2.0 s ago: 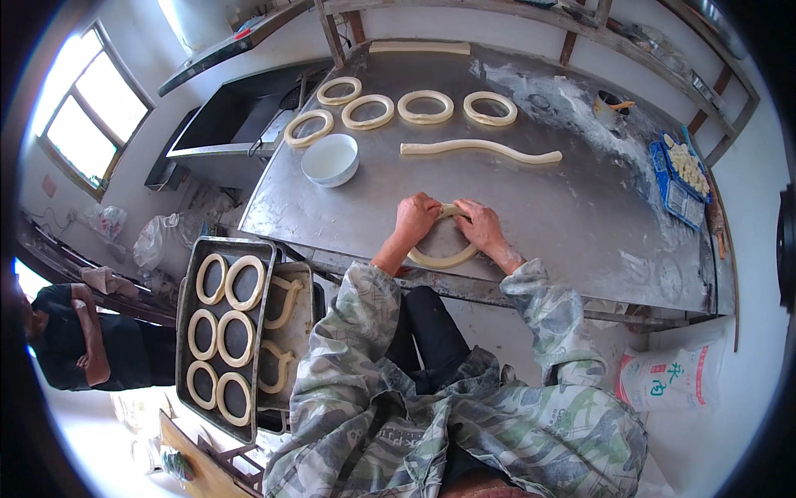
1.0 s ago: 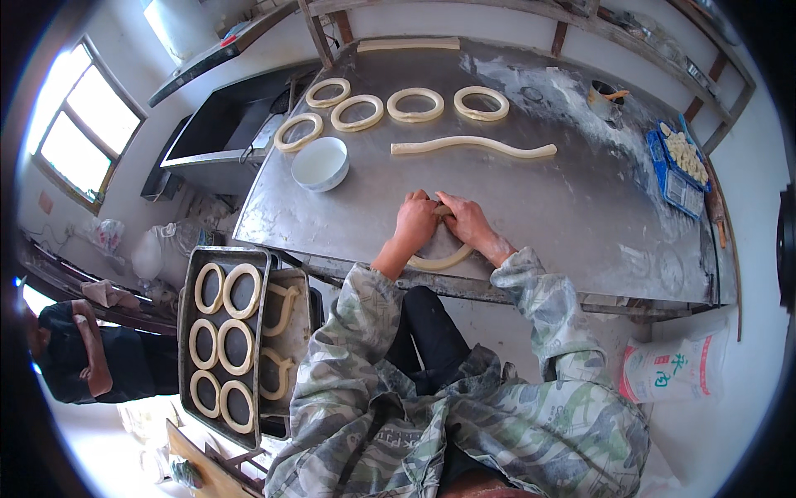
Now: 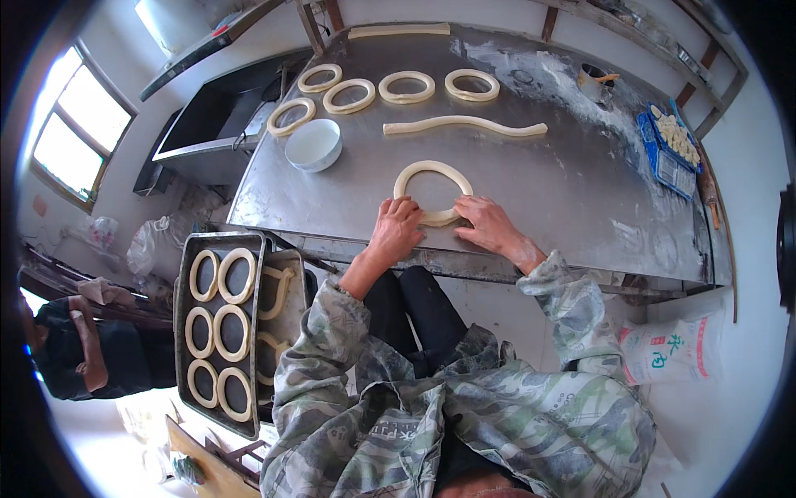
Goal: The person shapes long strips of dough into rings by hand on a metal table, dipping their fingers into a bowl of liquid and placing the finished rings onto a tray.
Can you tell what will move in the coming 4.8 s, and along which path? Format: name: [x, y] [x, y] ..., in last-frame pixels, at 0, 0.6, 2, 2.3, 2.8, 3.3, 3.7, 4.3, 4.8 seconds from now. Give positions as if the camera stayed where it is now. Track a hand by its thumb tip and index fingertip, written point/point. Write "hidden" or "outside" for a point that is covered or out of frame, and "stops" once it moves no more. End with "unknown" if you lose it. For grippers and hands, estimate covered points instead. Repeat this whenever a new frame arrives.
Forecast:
pale dough ring: [433, 193] [434, 195] [433, 194] [436, 202] [503, 188] [546, 123] [524, 103] stops
pale dough strip (shapeable into a ring): [465, 120] [465, 120] [465, 120] [465, 120] [465, 120] [465, 120] [475, 118] [473, 169] [462, 177]
left hand: [420, 227]/[424, 210] [424, 224]/[427, 216] [405, 192]/[394, 188] [406, 191]/[409, 194] [480, 170]/[487, 169] [524, 98]/[527, 96] [430, 132]/[430, 125] [399, 194]/[405, 181] [390, 200]/[382, 197]
right hand: [460, 223]/[457, 206] [444, 219]/[445, 218] [456, 185]/[462, 177] [456, 182]/[452, 180] [534, 174]/[527, 167] [576, 115]/[570, 109] [534, 132]/[532, 120] [526, 193]/[524, 182] [525, 197]/[530, 194]

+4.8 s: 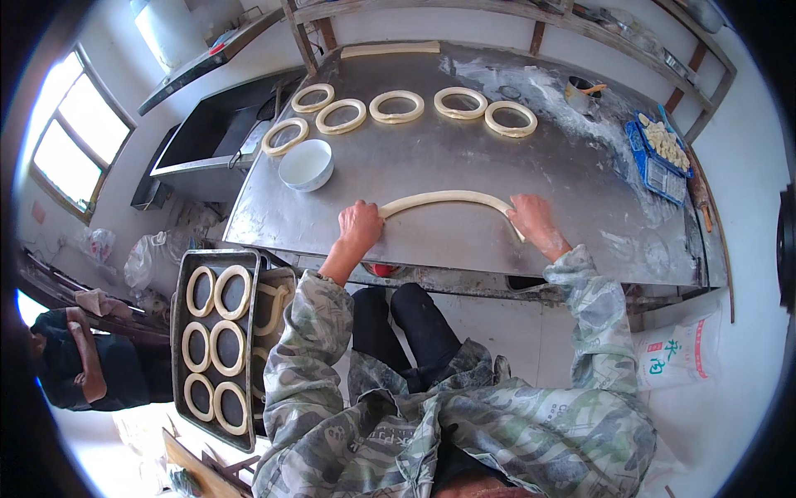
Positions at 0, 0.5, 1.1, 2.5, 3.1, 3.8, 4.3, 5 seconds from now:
pale dough strip (shapeable into a ring): [448, 195] [453, 186] [439, 182] [282, 120] [411, 188] [423, 221] stops
left hand: [379, 219]/[372, 217] [404, 240]/[407, 221] [417, 212]/[409, 208] [285, 152]/[283, 148] [396, 219]/[393, 210] [419, 252]/[423, 242] [425, 255]/[426, 246] [424, 248]/[427, 241]
right hand: [512, 213]/[517, 210] [500, 230]/[493, 219] [478, 207]/[481, 204] [312, 129]/[308, 123] [450, 205]/[447, 194] [453, 251]/[450, 241] [443, 255]/[437, 243] [444, 247]/[446, 244]

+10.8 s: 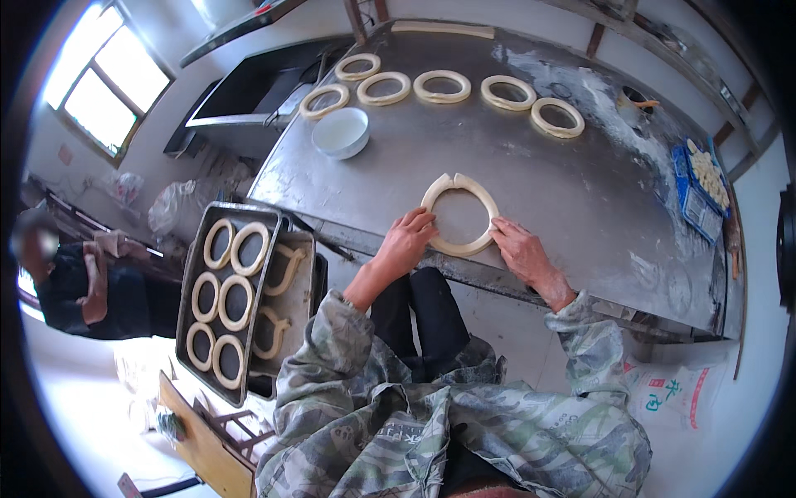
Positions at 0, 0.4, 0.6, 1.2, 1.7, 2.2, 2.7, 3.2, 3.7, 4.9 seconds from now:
left hand: [423, 232]/[432, 226] [441, 187]/[440, 177] [447, 191]/[446, 182] [454, 191]/[453, 187] [451, 189]/[449, 190] [456, 194]/[454, 192] [460, 189]/[456, 187] [459, 190]/[460, 186] [458, 190]/[457, 184] [453, 194]/[450, 192]
right hand: [503, 232]/[495, 220] [467, 185]/[466, 178] [466, 189]/[462, 181] [463, 191]/[458, 186] [464, 189]/[456, 179] [468, 197]/[465, 171] [456, 200]/[463, 177] [459, 197]/[458, 179] [462, 198]/[458, 181] [464, 209]/[461, 186]

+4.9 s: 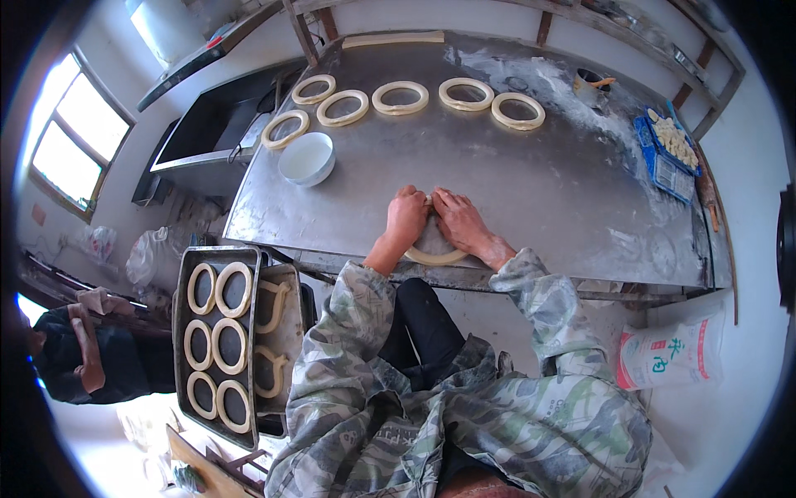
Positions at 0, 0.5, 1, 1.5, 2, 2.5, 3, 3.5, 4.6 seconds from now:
pale dough strip (shapeable into a ring): [435, 229] [435, 228] [435, 229] [434, 229] [437, 230] [437, 230] [436, 219] [444, 213] [442, 214]
left hand: [427, 204]/[424, 203] [430, 200]/[428, 201] [425, 204]/[422, 203] [423, 206]/[425, 199] [430, 203]/[431, 198] [435, 199]/[434, 194] [407, 205]/[403, 197] [424, 248]/[430, 233] [421, 245]/[428, 236]
right hand: [441, 217]/[434, 195] [438, 217]/[433, 195] [438, 220]/[433, 198] [432, 211]/[426, 199] [450, 207]/[445, 195] [452, 208]/[449, 195] [467, 195]/[466, 187] [466, 250]/[463, 232] [446, 243]/[447, 240]

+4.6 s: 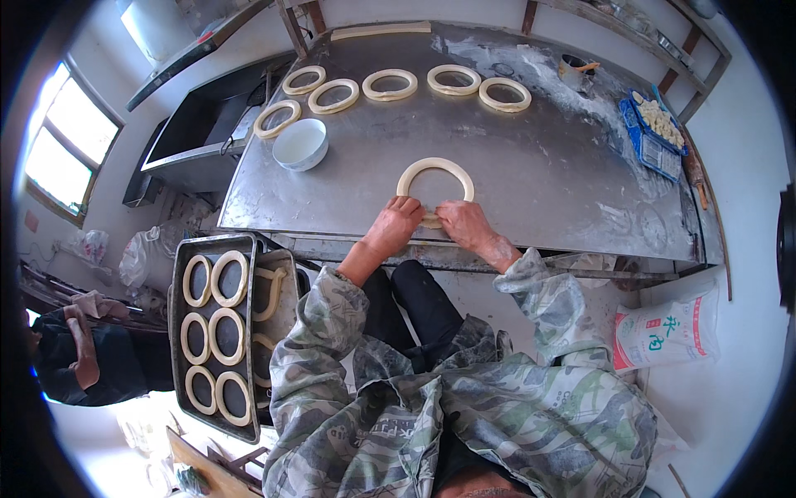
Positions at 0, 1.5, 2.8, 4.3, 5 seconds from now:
pale dough strip (shapeable into a ring): [435, 192] [400, 130] [356, 75] stops
bunch of straight dough strips: [381, 29] [381, 29] [381, 29] [364, 37] [374, 53]
left hand: [415, 223]/[422, 213] [369, 111]/[377, 111] [346, 86]/[348, 83] [370, 46]/[369, 35] [383, 54]/[374, 50]
right hand: [440, 219]/[441, 217] [422, 108]/[413, 107] [372, 66]/[372, 64] [417, 68]/[419, 58] [409, 61]/[413, 55]

